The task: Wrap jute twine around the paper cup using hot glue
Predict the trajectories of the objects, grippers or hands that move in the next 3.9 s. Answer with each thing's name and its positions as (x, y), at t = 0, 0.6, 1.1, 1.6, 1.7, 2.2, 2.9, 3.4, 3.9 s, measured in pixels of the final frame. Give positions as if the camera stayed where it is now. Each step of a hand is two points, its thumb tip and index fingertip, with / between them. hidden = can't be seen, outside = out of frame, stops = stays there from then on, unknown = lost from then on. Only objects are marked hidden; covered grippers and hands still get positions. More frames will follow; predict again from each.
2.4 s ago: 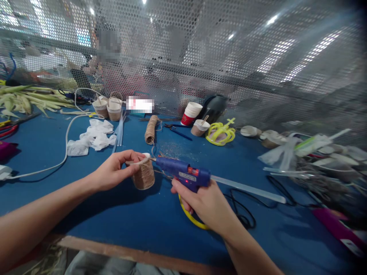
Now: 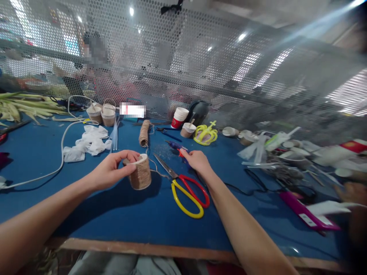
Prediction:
twine-wrapped paper cup: (140, 173) (140, 180) (143, 185) (144, 195) (144, 197) (148, 198) (143, 189) stops
jute twine strand: (159, 173) (151, 169) (156, 169) (155, 167) (156, 167) (157, 169) (151, 168) (149, 173) (150, 175)
left hand: (139, 165)/(133, 168) (140, 169)/(134, 173) (142, 175)/(137, 180) (137, 178)/(134, 181) (137, 180)/(134, 181) (138, 186)/(142, 178) (149, 185)/(143, 183) (146, 184)/(143, 179) (142, 179)/(140, 182)
right hand: (181, 150)/(184, 158) (154, 170)/(157, 177) (158, 168)/(162, 178) (158, 170)/(154, 169) (157, 171)/(152, 174) (158, 172)/(158, 180) (152, 172)/(148, 178) (150, 174)/(146, 178) (153, 173)/(149, 174)

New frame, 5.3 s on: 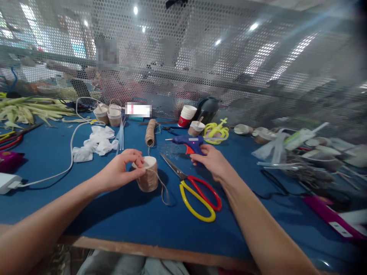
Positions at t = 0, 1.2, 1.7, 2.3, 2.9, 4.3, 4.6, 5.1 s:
blue hot glue gun: (191, 144) (185, 173) (184, 173) (183, 175) (186, 172) hidden (184, 177) (187, 172)
right hand: (189, 154)/(191, 150) (173, 181)/(177, 189) (174, 182)/(173, 183) (177, 180)/(171, 183) (178, 183)/(171, 183) unknown

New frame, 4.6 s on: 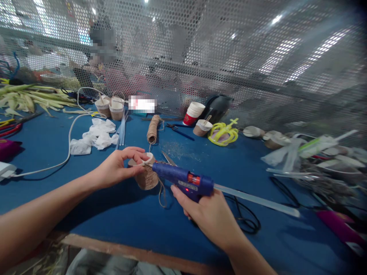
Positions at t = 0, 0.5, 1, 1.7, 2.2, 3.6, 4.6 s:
blue hot glue gun: (186, 182) (190, 177) (191, 176) (191, 177) (191, 178) (189, 183) (192, 173)
right hand: (174, 187)/(172, 198) (181, 180)/(176, 186) (180, 182)/(184, 197) (179, 183)/(187, 197) (179, 181)/(177, 187) (175, 186)/(174, 190) (177, 179)/(189, 194)

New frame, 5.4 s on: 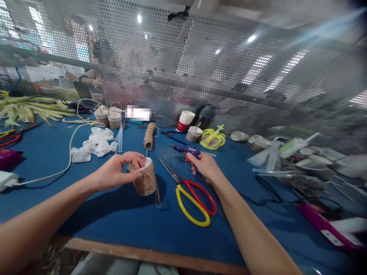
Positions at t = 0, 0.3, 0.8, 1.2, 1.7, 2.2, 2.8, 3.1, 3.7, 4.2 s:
twine-wrapped paper cup: (145, 179) (146, 180) (143, 184) (146, 186) (147, 194) (146, 203) (147, 204) (146, 201) (144, 201) (143, 200)
blue hot glue gun: (190, 152) (185, 156) (188, 160) stops
jute twine strand: (158, 196) (158, 196) (153, 174) (156, 176) (159, 177) (158, 176) (159, 177) (156, 180) (153, 184) (151, 185)
left hand: (142, 173)/(135, 175) (142, 174)/(136, 176) (143, 179)/(140, 180) (144, 181)/(140, 181) (146, 185)/(139, 185) (143, 189)/(136, 188) (142, 191)/(137, 187) (148, 197)/(146, 187) (148, 191)/(142, 191) (145, 189)/(144, 189)
right hand: (188, 153)/(190, 163) (184, 157)/(186, 159) (157, 173)/(157, 179) (160, 175)/(161, 180) (162, 177)/(163, 177) (162, 182)/(155, 181) (163, 185)/(160, 188) (159, 185)/(156, 191) (158, 186)/(154, 185) (156, 186)/(153, 188)

